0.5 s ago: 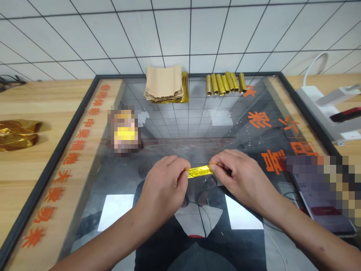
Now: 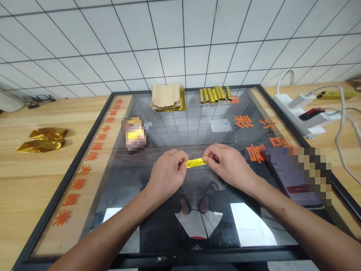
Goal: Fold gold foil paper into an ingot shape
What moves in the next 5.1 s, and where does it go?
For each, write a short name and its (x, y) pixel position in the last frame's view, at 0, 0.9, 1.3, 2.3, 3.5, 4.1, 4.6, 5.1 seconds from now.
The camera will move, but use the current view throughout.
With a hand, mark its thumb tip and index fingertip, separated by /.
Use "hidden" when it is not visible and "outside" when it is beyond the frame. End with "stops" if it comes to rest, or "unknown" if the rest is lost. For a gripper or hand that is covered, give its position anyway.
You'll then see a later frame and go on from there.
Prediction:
left hand: (180, 164)/(185, 167) (181, 163)/(198, 160) (181, 163)/(197, 160) (181, 162)/(194, 158) (184, 183)/(189, 169) (181, 183)/(187, 168) (196, 193)/(199, 169) (195, 195)/(201, 174)
right hand: (207, 157)/(207, 161) (208, 157)/(208, 159) (214, 152)/(209, 152) (213, 167)/(199, 160) (209, 169)/(195, 161) (208, 169)/(194, 161) (208, 170)/(197, 162) (209, 170)/(201, 162)

